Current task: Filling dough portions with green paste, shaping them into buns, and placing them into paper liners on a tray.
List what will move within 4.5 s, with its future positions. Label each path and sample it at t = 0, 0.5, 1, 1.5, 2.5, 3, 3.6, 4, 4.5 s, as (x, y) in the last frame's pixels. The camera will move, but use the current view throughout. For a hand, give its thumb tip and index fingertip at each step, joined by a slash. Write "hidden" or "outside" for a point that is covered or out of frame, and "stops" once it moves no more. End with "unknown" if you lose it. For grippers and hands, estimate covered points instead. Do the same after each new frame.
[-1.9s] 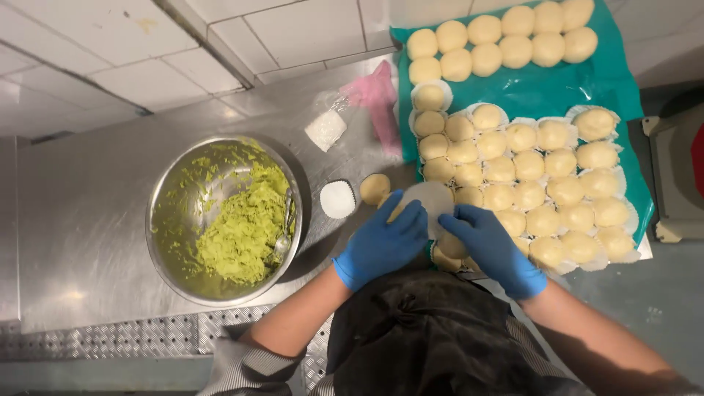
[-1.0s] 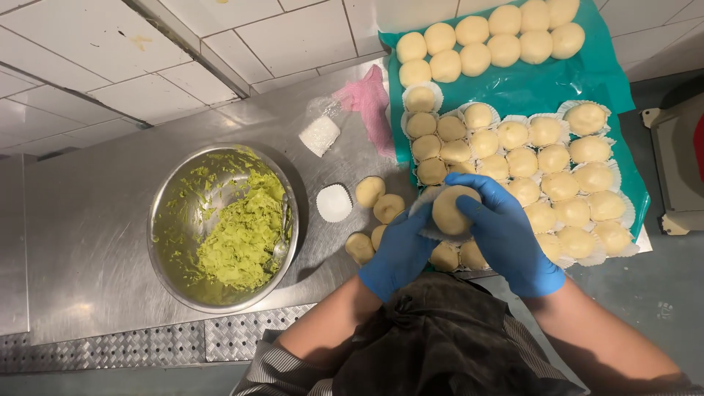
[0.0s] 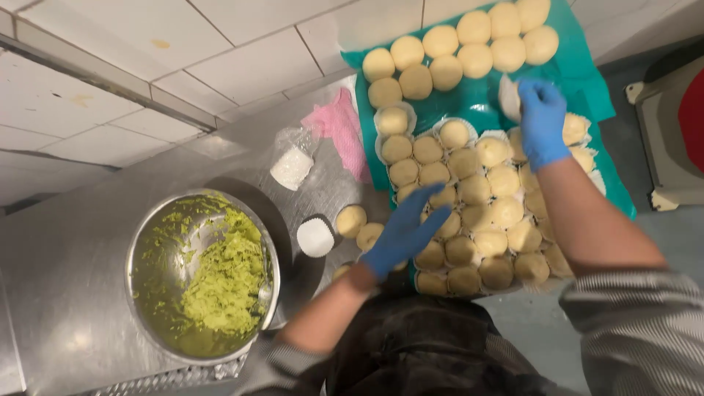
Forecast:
round filled dough bun: (514, 100) (473, 122) (472, 128) stops
white paper liner: (507, 98) (467, 116) (467, 119) stops
pale dough portion: (540, 45) (540, 45) (540, 45) (522, 55) (465, 158) (345, 278) (290, 323) (269, 342) (265, 339)
left hand: (449, 211)/(442, 187) (477, 156)/(459, 125) (457, 160)/(441, 129) (321, 267)/(316, 251) (358, 274)/(345, 240) (310, 312)/(307, 285) (221, 384)/(221, 348) outside/(200, 375) outside/(183, 376)
right hand: (520, 92)/(521, 89) (464, 122)/(466, 112) (428, 83)/(420, 65) (519, 43)/(522, 27) (472, 136)/(457, 135) (350, 295)/(319, 263) (267, 352)/(249, 330) (222, 390)/(197, 361) (220, 374)/(212, 367)

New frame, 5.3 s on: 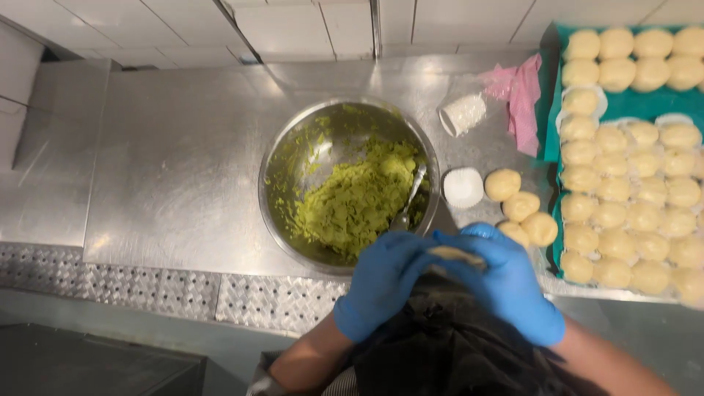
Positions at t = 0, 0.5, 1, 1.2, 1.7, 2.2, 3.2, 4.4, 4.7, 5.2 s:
pale dough portion: (454, 255) (455, 252) (443, 262) (430, 268) (421, 273) (319, 263) (320, 273) (316, 270) (329, 263) (327, 261)
metal spoon with dark handle: (410, 199) (410, 199) (410, 199) (410, 199) (410, 199) (427, 197) (422, 186) (430, 173) (421, 176) (403, 219)
left hand: (436, 259)/(435, 242) (440, 259)/(434, 234) (435, 279)/(430, 256) (421, 272)/(416, 253) (414, 302)/(396, 226) (284, 263)/(306, 248) (286, 281)/(311, 257) (283, 279)/(307, 254) (297, 266)/(320, 243) (290, 264)/(314, 245)
right hand: (451, 267)/(446, 236) (461, 259)/(451, 244) (446, 271)/(442, 252) (434, 279)/(423, 246) (424, 275)/(408, 258) (437, 173)/(442, 160) (433, 189)/(432, 185) (436, 150)/(432, 165) (436, 157)/(431, 173) (410, 225)/(427, 240)

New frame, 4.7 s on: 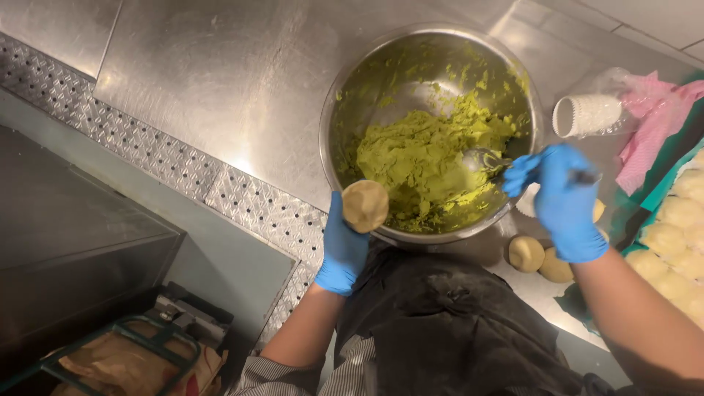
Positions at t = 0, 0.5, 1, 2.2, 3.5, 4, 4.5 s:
pale dough portion: (364, 206) (360, 202) (367, 207) (391, 199) (418, 210) (449, 238) (470, 239)
metal spoon with dark handle: (513, 164) (473, 201) (496, 192) (498, 177) (502, 171) stops
left hand: (332, 194)/(362, 181) (325, 188)/(352, 179) (344, 193)/(363, 187) (361, 178)/(387, 173) (403, 195)/(417, 181) (450, 231)/(470, 211) (474, 256)/(493, 217)
right hand: (543, 152)/(525, 166) (478, 211)/(487, 233) (509, 184)/(497, 202) (457, 194)/(457, 175) (473, 201)/(470, 190) (486, 247)/(479, 238) (514, 249)/(507, 244)

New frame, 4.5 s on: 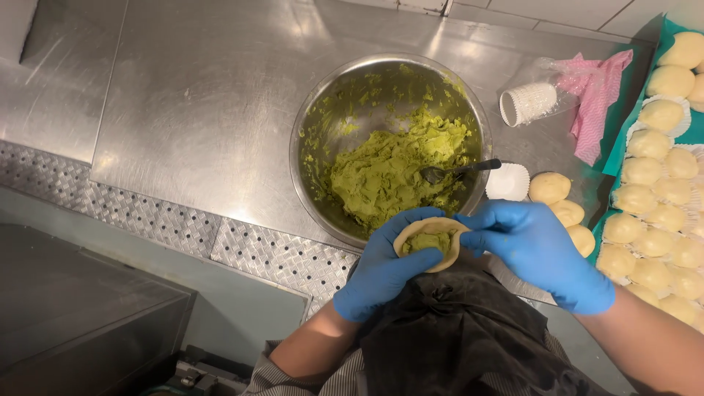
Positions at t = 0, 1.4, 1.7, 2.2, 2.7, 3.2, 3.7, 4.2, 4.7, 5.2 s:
pale dough portion: (430, 243) outside outside outside outside outside outside outside outside outside
left hand: (430, 258)/(442, 218) outside outside outside outside outside outside outside outside outside
right hand: (475, 243)/(468, 239) outside outside outside outside outside outside outside outside outside

